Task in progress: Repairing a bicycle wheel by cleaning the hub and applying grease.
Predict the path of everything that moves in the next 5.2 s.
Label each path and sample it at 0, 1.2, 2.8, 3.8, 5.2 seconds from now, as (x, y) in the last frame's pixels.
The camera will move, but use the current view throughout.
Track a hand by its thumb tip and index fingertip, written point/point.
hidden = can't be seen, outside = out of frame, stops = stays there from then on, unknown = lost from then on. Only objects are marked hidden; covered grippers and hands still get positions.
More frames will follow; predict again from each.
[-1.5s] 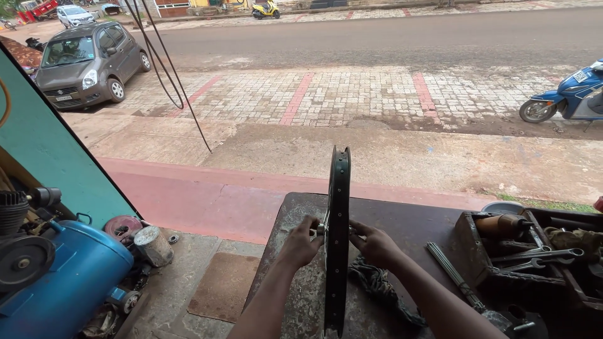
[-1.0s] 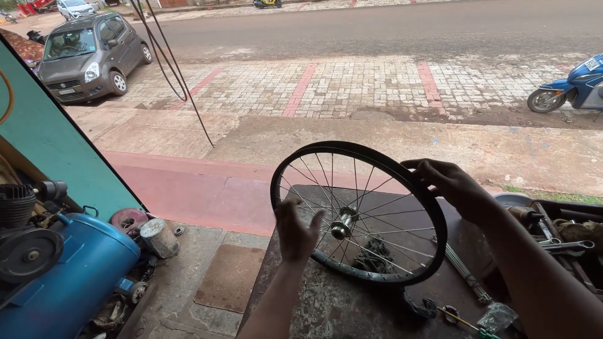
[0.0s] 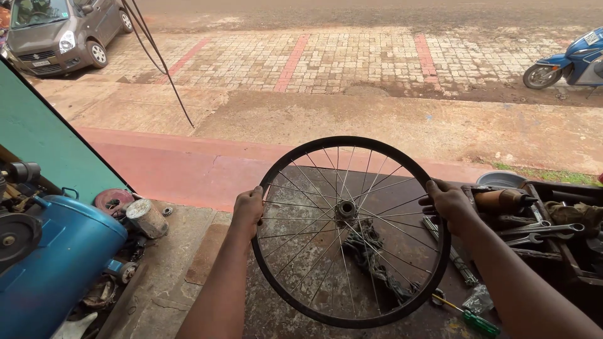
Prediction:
black spoked bicycle wheel: (347, 218) (345, 242) (366, 253) (345, 242) (345, 242)
left hand: (259, 186)/(264, 202) (284, 285)/(270, 277) (338, 310)/(331, 302) (342, 304)/(334, 294) (342, 317)/(332, 307)
right hand: (429, 181)/(423, 182) (393, 301)/(398, 281) outside/(441, 336) unknown

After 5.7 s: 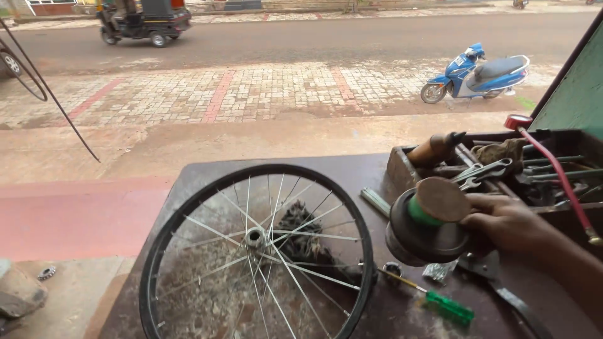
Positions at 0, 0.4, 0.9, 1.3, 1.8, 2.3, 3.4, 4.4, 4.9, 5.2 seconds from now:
grease tub with dark blue interior: (424, 234) (394, 237) (403, 261) (403, 261) (379, 252) (372, 255) (372, 255) (367, 248) (396, 275) (377, 301)
round grey tub lid: (431, 225) (395, 226) (407, 246) (407, 246) (384, 237) (377, 237) (377, 237) (377, 224) (443, 232) (456, 239)
small green container with brown top: (439, 202) (395, 210) (423, 211) (413, 221) (388, 208) (387, 192) outside stops
right hand: (458, 219)/(447, 213) (425, 223)/(420, 213) (414, 229)/(437, 174) (428, 262)/(439, 231) (404, 239)/(411, 214) (379, 217)/(386, 171) outside/(544, 316) (381, 243)/(379, 182) (454, 229)/(445, 191) (477, 225)/(435, 204)

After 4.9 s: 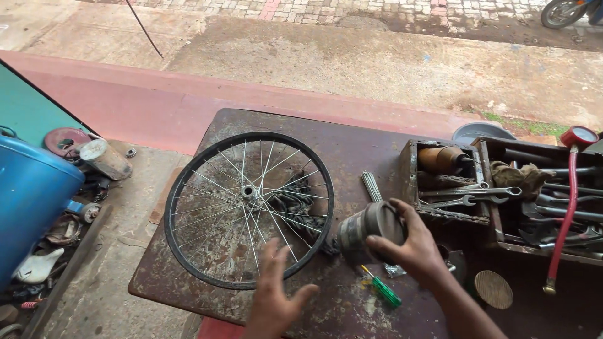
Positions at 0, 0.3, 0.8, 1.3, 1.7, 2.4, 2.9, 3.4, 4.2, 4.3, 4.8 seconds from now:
grease tub with dark blue interior: (367, 234) (341, 251) (302, 254) (282, 262) (302, 232) (308, 216) (324, 206) (308, 202) (307, 165) (293, 162) (300, 171)
round grey tub lid: (386, 228) (371, 247) (378, 262) (378, 264) (384, 271) stops
left hand: (310, 283)/(280, 246) (313, 236)/(317, 218) (244, 227)/(291, 215) (248, 222)/(290, 209) (248, 223)/(279, 213) (264, 200)/(299, 190) (291, 193)/(296, 177) (261, 196)/(276, 169) (249, 159)/(269, 134) (236, 157)/(269, 140) (245, 179)/(272, 155)
right hand: (373, 240)/(395, 201) (369, 252)/(374, 215) (371, 294)/(369, 238) (375, 302)/(369, 244) (370, 275)/(376, 221) (348, 260)/(331, 214) (325, 269)/(333, 252) (307, 301)/(296, 266) (303, 287)/(296, 214) (316, 290)/(293, 220) (338, 185)/(366, 139)

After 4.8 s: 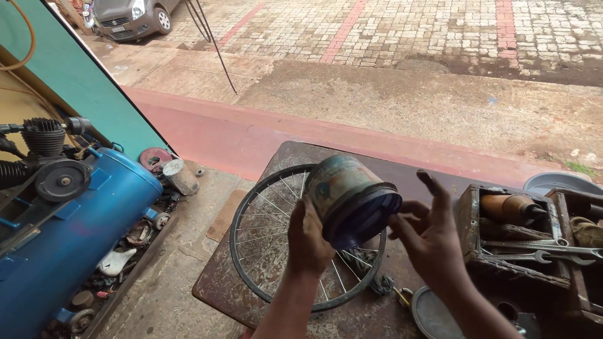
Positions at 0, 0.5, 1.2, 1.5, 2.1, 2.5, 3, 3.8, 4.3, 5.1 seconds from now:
grease tub with dark blue interior: (351, 201) (354, 192) (352, 171) (334, 169) (336, 171) (338, 176) (322, 176) (322, 184) (339, 199) (349, 204)
left hand: (308, 205)/(331, 185) (311, 164)/(339, 161) (302, 151)/(338, 141) (285, 155)/(316, 140) (288, 150)/(320, 142) (287, 162)/(320, 148) (272, 160)/(306, 144) (272, 172)/(307, 154) (292, 190)/(325, 178) (322, 191)/(304, 199)
right hand: (392, 219)/(422, 177) (395, 222)/(380, 189) (343, 265)/(341, 208) (357, 253)/(363, 183) (398, 201)/(370, 166) (359, 258)/(350, 208) (377, 248)/(362, 200) (387, 242)/(363, 199) (385, 201)/(378, 185) (370, 231)/(372, 235)

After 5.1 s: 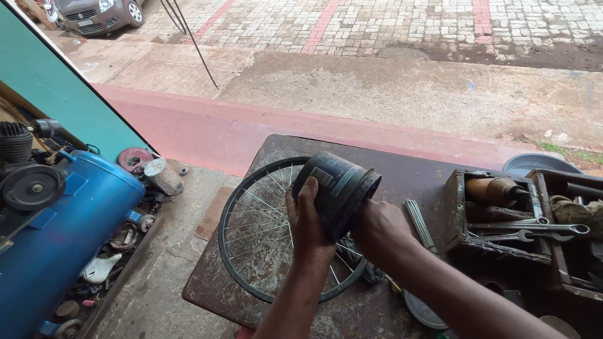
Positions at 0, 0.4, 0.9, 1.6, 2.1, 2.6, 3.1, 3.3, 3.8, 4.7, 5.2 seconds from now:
grease tub with dark blue interior: (336, 194) (326, 192) (329, 190) (323, 190) (317, 197) (293, 225) (255, 211) (244, 212) (248, 245) (256, 253) (268, 242)
left hand: (308, 182)/(290, 191) (288, 186)/(313, 177) (286, 180)/(318, 167) (271, 173)/(292, 165) (272, 182)/(285, 186) (240, 217)/(270, 202) (203, 199)/(240, 187) (191, 197)/(230, 186) (201, 224)/(245, 216) (216, 228)/(258, 224) (229, 224)/(256, 216)
right hand: (358, 220)/(361, 223) (326, 268)/(322, 249) (332, 256)/(320, 218) (372, 198)/(348, 177) (407, 191)/(357, 188) (368, 215)/(336, 198) (331, 214)/(305, 199) (310, 222)/(291, 201) (281, 278)/(297, 231) (287, 292)/(292, 262) (261, 301)/(267, 284)

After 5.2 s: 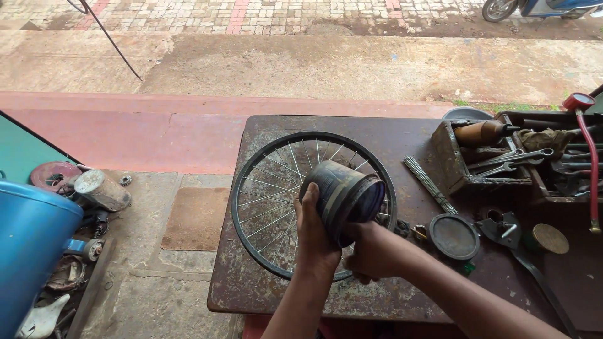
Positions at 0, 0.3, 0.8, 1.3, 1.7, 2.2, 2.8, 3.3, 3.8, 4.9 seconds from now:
grease tub with dark blue interior: (343, 202) (326, 198) (339, 188) (333, 204) (327, 214) (333, 211) (325, 210) (343, 215) (343, 221) (356, 224)
left hand: (308, 189)/(310, 184) (287, 184)/(318, 174) (298, 177)/(329, 166) (278, 188)/(318, 180) (279, 213)/(321, 197) (286, 198)/(316, 196) (276, 198)/(313, 196) (304, 195)/(327, 198) (294, 198)/(325, 203) (309, 202)/(343, 203)
right hand: (346, 261)/(340, 247) (349, 259)/(339, 210) (346, 270)/(338, 218) (377, 208)/(393, 153) (371, 225)/(372, 195) (401, 212)/(359, 198) (456, 179)/(385, 162) (404, 208)/(393, 164) (403, 220)/(389, 178) (380, 209)/(373, 162)

